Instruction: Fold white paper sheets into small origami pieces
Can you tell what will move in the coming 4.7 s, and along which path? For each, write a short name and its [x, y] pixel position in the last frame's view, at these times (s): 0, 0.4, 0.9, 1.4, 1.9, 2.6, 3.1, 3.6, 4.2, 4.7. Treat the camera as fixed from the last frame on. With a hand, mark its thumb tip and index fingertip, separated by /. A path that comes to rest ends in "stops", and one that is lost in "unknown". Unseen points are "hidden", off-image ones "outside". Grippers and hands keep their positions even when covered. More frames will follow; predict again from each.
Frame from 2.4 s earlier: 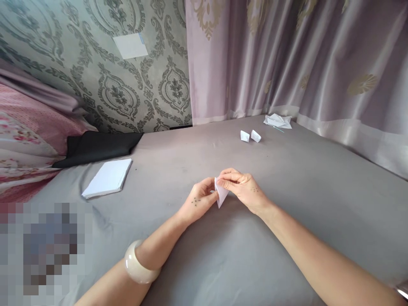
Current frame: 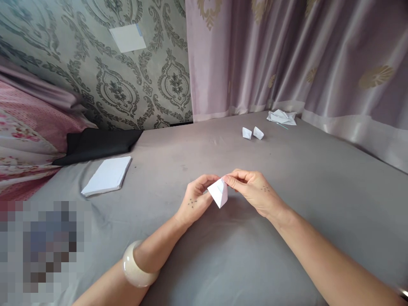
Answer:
folded white origami paper: [219, 192] [222, 190] [216, 189] [217, 191] [219, 188] [223, 186] [213, 186] [208, 185] [209, 188] [209, 189]
left hand: [223, 187]/[221, 183] [217, 188]/[225, 183] [217, 178]/[220, 183] [218, 180]/[222, 185] [219, 183]/[219, 186] [220, 182]/[217, 190] [211, 180]/[204, 190] [202, 182]/[199, 191] [205, 182]/[209, 185] [203, 186]/[209, 187]
right hand: [224, 177]/[222, 183] [226, 177]/[224, 182] [224, 175]/[220, 179] [219, 183]/[218, 188] [219, 184]/[216, 186] [218, 191]/[218, 188] [213, 183]/[211, 186] [209, 178]/[212, 185] [217, 183]/[202, 185] [217, 183]/[205, 187]

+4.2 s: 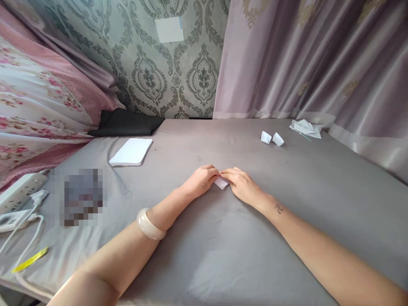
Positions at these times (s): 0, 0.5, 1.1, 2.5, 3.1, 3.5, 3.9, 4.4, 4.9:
left hand: [218, 176]/[221, 180] [216, 179]/[220, 181] [212, 185]/[218, 184] [214, 177]/[212, 182] [213, 177]/[211, 176] [214, 177]/[222, 180] [212, 177]/[220, 177] [212, 177]/[210, 181] [211, 179]/[210, 178]
right hand: [230, 179]/[215, 178] [229, 179]/[217, 180] [234, 186]/[219, 185] [229, 176]/[231, 183] [228, 176]/[231, 184] [234, 174]/[235, 175] [230, 181]/[219, 181] [224, 186]/[216, 181] [222, 184]/[217, 176]

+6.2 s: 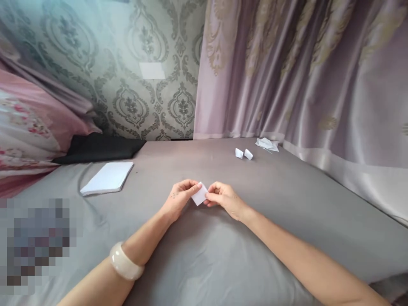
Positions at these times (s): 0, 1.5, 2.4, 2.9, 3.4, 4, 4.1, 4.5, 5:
left hand: [201, 185]/[200, 190] [199, 191]/[200, 192] [199, 196]/[200, 199] [198, 192]/[199, 197] [199, 193]/[196, 198] [199, 192]/[196, 198] [199, 192]/[196, 198] [198, 193]/[199, 190] [199, 193]/[208, 194]
right hand: [203, 195]/[208, 194] [213, 190]/[209, 192] [212, 195]/[210, 199] [212, 189]/[211, 195] [211, 189]/[212, 196] [210, 189]/[213, 196] [210, 189]/[213, 196] [210, 190]/[214, 197] [218, 186]/[215, 187]

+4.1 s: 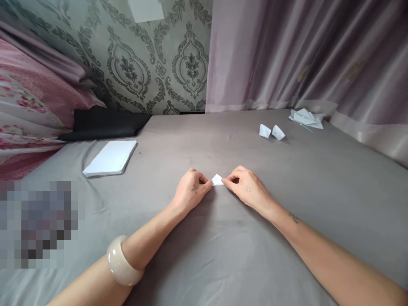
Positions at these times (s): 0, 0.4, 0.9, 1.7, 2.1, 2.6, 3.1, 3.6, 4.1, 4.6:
left hand: [210, 182]/[207, 188] [209, 182]/[211, 178] [211, 183]/[222, 184] [205, 182]/[207, 181] [207, 180]/[207, 181] [211, 177]/[206, 183] [216, 180]/[206, 181] [216, 179]/[212, 175] [217, 181]/[215, 179] [222, 182]/[216, 181]
right hand: [225, 179]/[228, 187] [224, 180]/[229, 189] [236, 177]/[231, 176] [216, 196]/[209, 186] [217, 196]/[209, 186] [218, 195]/[214, 191] [221, 196]/[215, 187] [228, 195]/[221, 189] [226, 182]/[226, 186] [225, 183]/[223, 182]

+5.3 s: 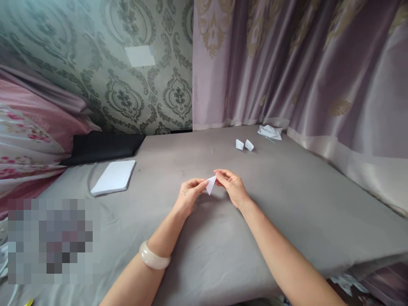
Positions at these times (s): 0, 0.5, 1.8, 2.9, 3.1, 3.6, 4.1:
right hand: [216, 174]/[213, 174] [214, 176]/[213, 181] [212, 182]/[212, 183] [213, 183]/[210, 184] [214, 184]/[212, 188] [212, 184]/[213, 189] [213, 181]/[214, 179]

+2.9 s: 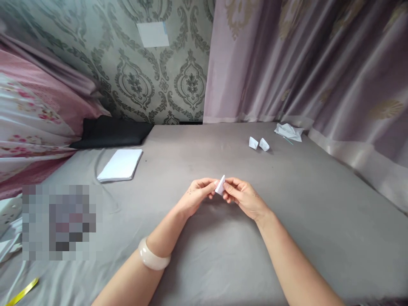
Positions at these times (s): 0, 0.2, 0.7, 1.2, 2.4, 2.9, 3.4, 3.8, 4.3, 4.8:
left hand: [219, 182]/[223, 186] [219, 185]/[217, 191] [222, 190]/[218, 191] [221, 184]/[216, 177] [220, 180]/[218, 187] [219, 178]/[217, 187] [221, 184]/[219, 187] [218, 183]/[217, 173] [217, 186]/[220, 187] [216, 188]/[218, 186]

